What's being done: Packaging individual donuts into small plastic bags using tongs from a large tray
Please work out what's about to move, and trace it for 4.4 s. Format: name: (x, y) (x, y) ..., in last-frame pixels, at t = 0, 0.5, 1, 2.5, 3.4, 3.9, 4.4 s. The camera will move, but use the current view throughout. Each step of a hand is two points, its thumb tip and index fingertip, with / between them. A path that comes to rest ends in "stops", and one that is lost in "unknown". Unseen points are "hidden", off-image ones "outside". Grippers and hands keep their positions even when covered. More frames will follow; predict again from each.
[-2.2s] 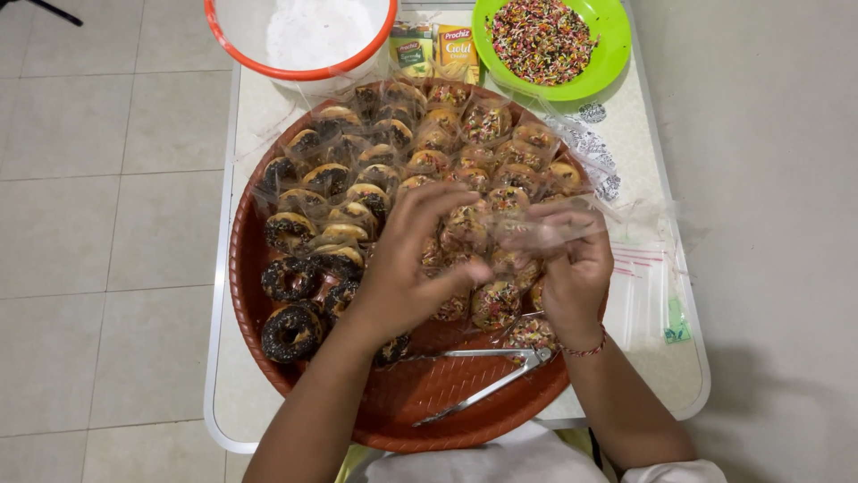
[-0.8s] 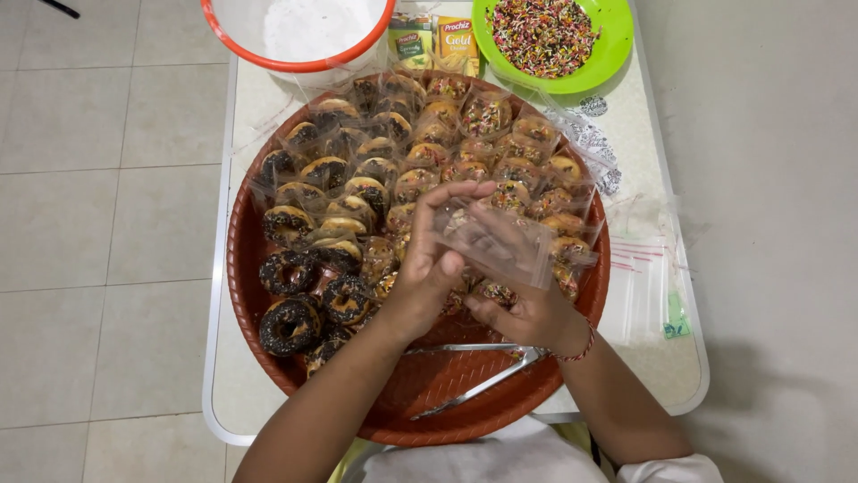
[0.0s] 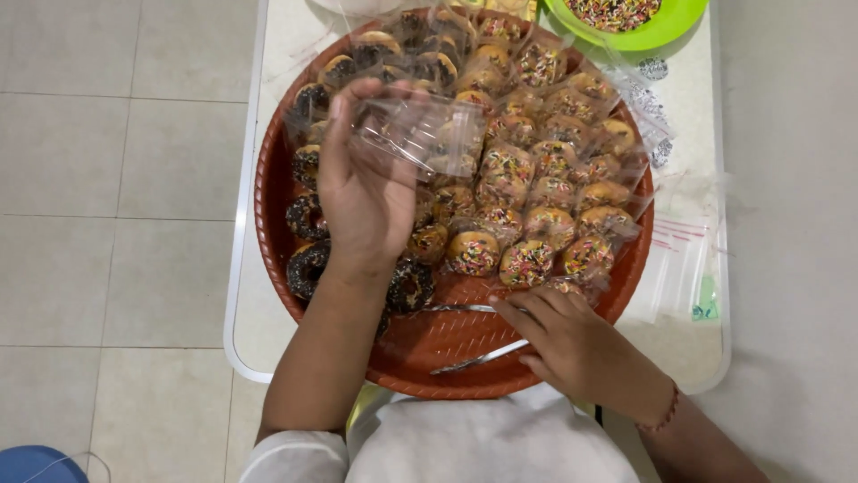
small clear plastic bag: (418, 134) (314, 117) (365, 138) (438, 97) (439, 73) (452, 98) (453, 101)
metal tongs: (489, 330) (499, 310) (474, 306) (553, 167) (550, 161) (546, 162) (555, 164)
chocolate sprinkle donut: (409, 286) (409, 286) (409, 286) (481, 122) (483, 111) (467, 110) (465, 107)
left hand: (347, 106)/(374, 94) (215, 104)/(252, 73) (285, 111)/(317, 93) (402, 76)/(405, 41) (448, 108)/(434, 26) (477, 108)/(451, 64) (483, 130)/(458, 73)
right hand: (519, 359)/(496, 304) (524, 342)/(514, 279) (495, 330)/(494, 283) (557, 206)/(591, 161) (558, 203)/(591, 158) (552, 207)/(585, 157) (552, 202)/(581, 158)

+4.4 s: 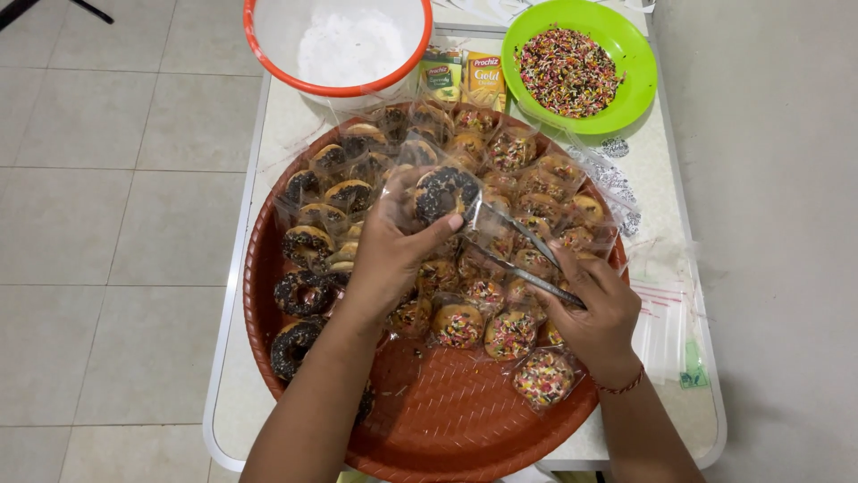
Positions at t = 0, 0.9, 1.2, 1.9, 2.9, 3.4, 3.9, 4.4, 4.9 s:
small clear plastic bag: (432, 199) (322, 162) (274, 207) (263, 248) (272, 278) (303, 280) (299, 283) (293, 260) (290, 263)
metal tongs: (526, 255) (536, 269) (507, 337) (369, 336) (431, 378) (406, 366) (481, 412) (437, 325) (479, 311)
chocolate sprinkle donut: (445, 197) (323, 161) (286, 201) (267, 248) (275, 281) (306, 283) (299, 286) (295, 263) (291, 267)
chocolate sprinkle donut: (303, 293) (303, 293) (303, 293) (303, 293) (357, 340) (351, 328) stops
left hand: (460, 224)/(436, 174) (355, 202)/(313, 164) (278, 244)/(213, 176) (259, 258)/(256, 236) (255, 286)/(273, 260) (269, 278)/(306, 217) (269, 281)/(283, 217) (275, 274)/(262, 222) (417, 367)/(419, 331)
right hand: (530, 282)/(552, 244) (540, 310)/(577, 256) (531, 360)/(533, 316) (429, 330)/(375, 314) (469, 399)/(450, 361) (459, 365)/(413, 347) (506, 434)/(485, 383) (467, 349)/(453, 305) (493, 347)/(493, 277)

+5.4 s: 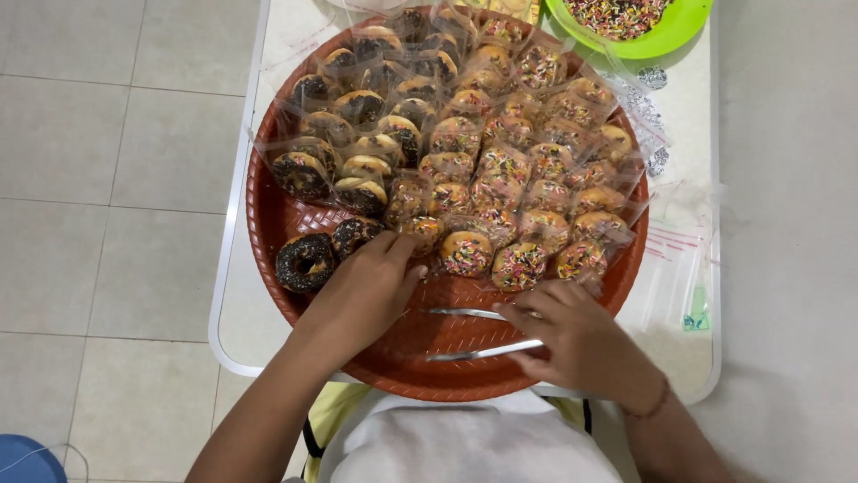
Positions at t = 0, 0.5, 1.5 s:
left hand: (419, 270)/(423, 238) (447, 282)/(425, 295) (522, 250)/(494, 266)
right hand: (512, 354)/(498, 311) (573, 304)/(581, 280) (663, 277)/(674, 288)

